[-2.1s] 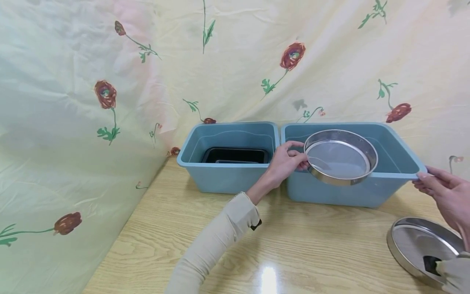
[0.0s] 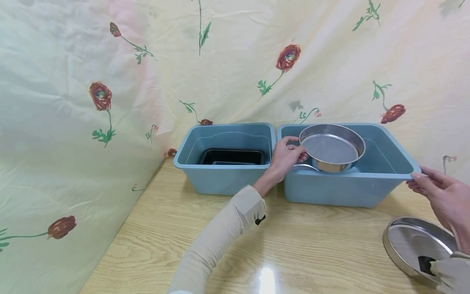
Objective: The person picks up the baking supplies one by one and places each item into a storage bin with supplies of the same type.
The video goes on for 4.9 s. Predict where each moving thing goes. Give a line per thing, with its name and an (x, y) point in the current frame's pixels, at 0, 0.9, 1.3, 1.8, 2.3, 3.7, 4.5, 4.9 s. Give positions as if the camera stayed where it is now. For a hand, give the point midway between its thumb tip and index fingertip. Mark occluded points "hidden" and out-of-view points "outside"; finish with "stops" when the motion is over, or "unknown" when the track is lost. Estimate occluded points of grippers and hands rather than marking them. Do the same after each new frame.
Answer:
round metal sieve: (332, 147) (326, 145) (310, 162) stops
left hand: (312, 144) (308, 141) (303, 142) (310, 145) (322, 151) (338, 179) (346, 193) (351, 199)

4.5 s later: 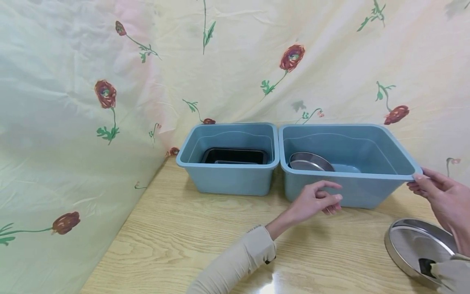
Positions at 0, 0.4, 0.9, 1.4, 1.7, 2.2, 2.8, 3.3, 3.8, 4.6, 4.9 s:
left hand: (349, 193) (354, 200) (356, 205) (362, 210) (368, 215) (373, 220) (380, 226) (386, 230) (395, 233) (397, 239) (399, 241)

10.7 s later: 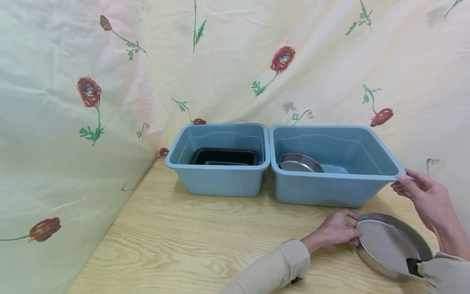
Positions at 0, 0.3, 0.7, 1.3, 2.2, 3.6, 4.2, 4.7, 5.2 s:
round metal sieve: (393, 245) (390, 242) (387, 241) (382, 237) (376, 232) (372, 227) (370, 224) stops
left hand: (369, 228) (365, 226) (363, 225) (358, 220) (352, 217) (345, 212) (342, 209) stops

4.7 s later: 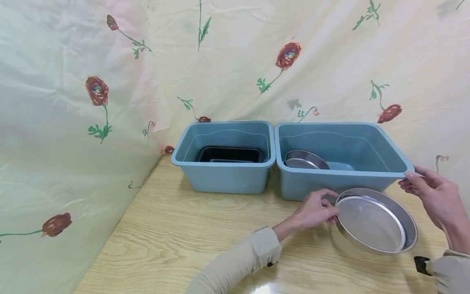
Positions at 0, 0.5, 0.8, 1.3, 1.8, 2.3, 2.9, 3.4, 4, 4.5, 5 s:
round metal sieve: (376, 220) (377, 220) (378, 220) (377, 217) (375, 213) (372, 207) (370, 203) (370, 196) (360, 180) (351, 171) (345, 165)
left hand: (347, 206) (347, 204) (347, 203) (346, 199) (342, 196) (339, 190) (338, 186) (337, 180) (329, 168) (322, 160) (317, 156)

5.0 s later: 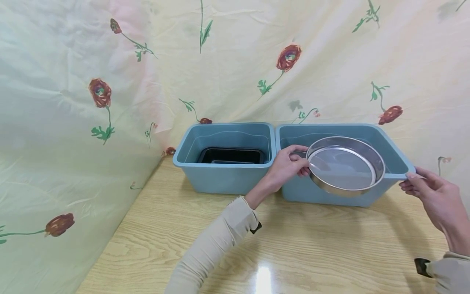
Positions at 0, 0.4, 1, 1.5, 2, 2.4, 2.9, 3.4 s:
round metal sieve: (345, 166) (339, 160) (333, 153) (328, 147) (323, 145) (321, 143) (313, 158) (313, 158)
left hand: (318, 157) (313, 153) (310, 147) (306, 143) (304, 141) (302, 140) (295, 137) unknown

